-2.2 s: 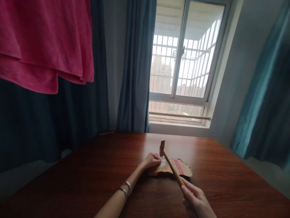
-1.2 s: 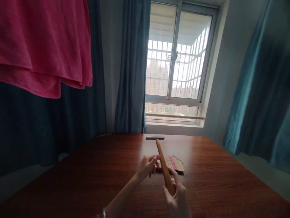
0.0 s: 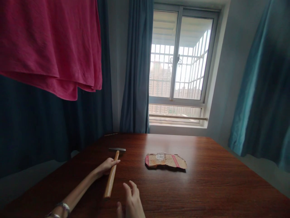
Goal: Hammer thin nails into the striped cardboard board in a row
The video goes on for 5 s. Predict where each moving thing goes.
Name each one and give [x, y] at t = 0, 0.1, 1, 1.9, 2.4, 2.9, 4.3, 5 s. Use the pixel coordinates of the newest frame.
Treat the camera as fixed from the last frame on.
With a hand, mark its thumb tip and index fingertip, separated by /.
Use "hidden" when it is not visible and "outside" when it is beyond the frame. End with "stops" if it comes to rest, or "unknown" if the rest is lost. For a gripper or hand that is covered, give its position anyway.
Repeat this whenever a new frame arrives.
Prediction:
wooden-handled hammer: [113, 170] [112, 171] [106, 174] [109, 167] stops
right hand: [124, 207]/[124, 185] [128, 206]/[127, 184] [158, 186]/[154, 174] [170, 167]/[167, 156] [169, 166]/[167, 159] [169, 163]/[166, 158] [169, 159]/[169, 152] [169, 159]/[166, 157]

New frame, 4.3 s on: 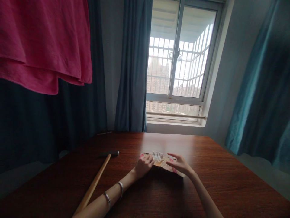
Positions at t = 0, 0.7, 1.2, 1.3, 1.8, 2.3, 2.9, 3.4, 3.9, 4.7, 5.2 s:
striped cardboard board: [162, 163] [167, 169] [167, 170] [167, 171] [167, 171] [179, 164] [225, 176] stops
left hand: [151, 163]/[152, 163] [154, 168]/[156, 167] [154, 172]/[157, 170] [155, 173]/[157, 171] [154, 173]/[157, 171] [155, 178]/[160, 171] [154, 181]/[154, 182] [154, 181]/[153, 182] [152, 180]/[157, 175] [140, 198]/[148, 181] [140, 199]/[148, 182]
right hand: [167, 163]/[168, 154] [167, 162]/[164, 160] [168, 164]/[163, 161] [167, 164]/[163, 161] [164, 161]/[164, 162] [180, 159]/[178, 157] [224, 162]/[224, 162] unknown

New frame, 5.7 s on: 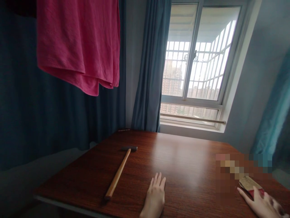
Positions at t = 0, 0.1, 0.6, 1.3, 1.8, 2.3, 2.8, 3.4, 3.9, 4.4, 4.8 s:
striped cardboard board: [242, 177] [237, 174] [198, 161] [159, 148] [159, 148] [159, 144] stops
thin metal nail: hidden hidden hidden hidden hidden hidden hidden hidden [149, 144] [148, 163] [148, 163]
thin metal nail: hidden hidden hidden hidden hidden hidden hidden [156, 148] [160, 141] [151, 162] [151, 163]
left hand: [159, 191]/[165, 178] [159, 191]/[165, 178] [160, 191]/[165, 178] [157, 163]/[151, 152] [147, 149]/[147, 143] [148, 147]/[149, 147] [148, 147]/[149, 147] [148, 146]/[149, 147] [150, 144]/[149, 146] [149, 164]/[146, 163] [149, 164]/[145, 163]
right hand: [243, 193]/[245, 185] [240, 194]/[240, 186] [201, 169]/[203, 163] [165, 159]/[163, 153] [164, 153]/[163, 151] [156, 147]/[156, 146] [156, 148]/[156, 147] [156, 148]/[157, 146] [158, 144]/[158, 144] [152, 160]/[151, 161] [152, 162]/[154, 164]

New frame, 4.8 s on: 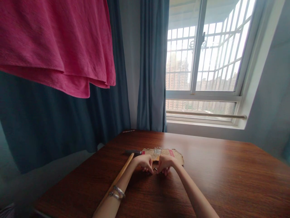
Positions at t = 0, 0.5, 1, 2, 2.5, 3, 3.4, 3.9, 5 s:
thin metal nail: hidden hidden [154, 151] [154, 166] hidden hidden hidden hidden hidden
left hand: [153, 174]/[149, 172] [154, 151]/[155, 149] [154, 151]/[154, 151] [153, 166]/[152, 166] [154, 151]/[155, 149] [156, 151]/[157, 151] [156, 149]/[157, 149] [154, 161]/[152, 162] [156, 152]/[158, 151]
right hand: [157, 170]/[160, 173] [162, 151]/[162, 150] unknown

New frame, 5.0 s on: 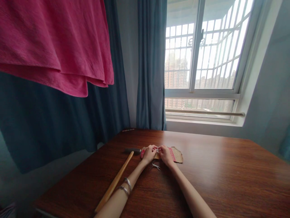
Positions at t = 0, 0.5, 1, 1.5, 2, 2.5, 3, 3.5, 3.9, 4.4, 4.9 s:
striped cardboard board: [159, 155] [159, 155] [159, 155] [159, 155] [162, 153] [164, 152] [160, 152] [161, 150] [163, 152] [181, 163] [198, 173]
left hand: [156, 150]/[157, 149] [156, 149]/[157, 149] [156, 147]/[157, 148] [152, 167]/[148, 168] [149, 163]/[146, 164] [151, 157]/[149, 159] [153, 155]/[148, 159] [155, 150]/[152, 155] [157, 149]/[156, 152] [172, 160]/[172, 155] [191, 184]/[194, 160]
right hand: [158, 149]/[158, 147] [158, 150]/[159, 146] [157, 148]/[158, 146] [156, 166]/[157, 166] [150, 168]/[150, 167] [151, 159]/[152, 159] [159, 161]/[160, 151] [164, 154]/[164, 150] [167, 154]/[167, 150] [188, 172]/[185, 161] [203, 188]/[197, 165]

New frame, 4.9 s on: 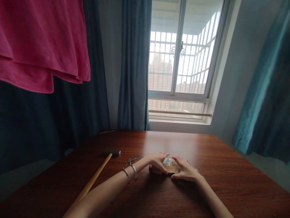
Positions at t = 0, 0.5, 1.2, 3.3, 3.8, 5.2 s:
striped cardboard board: [171, 166] [171, 166] [170, 167] [165, 166] stops
thin metal nail: hidden hidden hidden [119, 205] [156, 159] [158, 160]
left hand: [166, 177]/[171, 155] [165, 177]/[170, 155] [168, 177]/[168, 159] [120, 189]/[119, 191] [155, 159]/[155, 160] [158, 160]/[159, 161]
right hand: [175, 178]/[172, 160] [179, 166]/[177, 157] [178, 169]/[177, 163] [179, 161]/[175, 160] [176, 164]/[172, 159] [172, 168]/[171, 158]

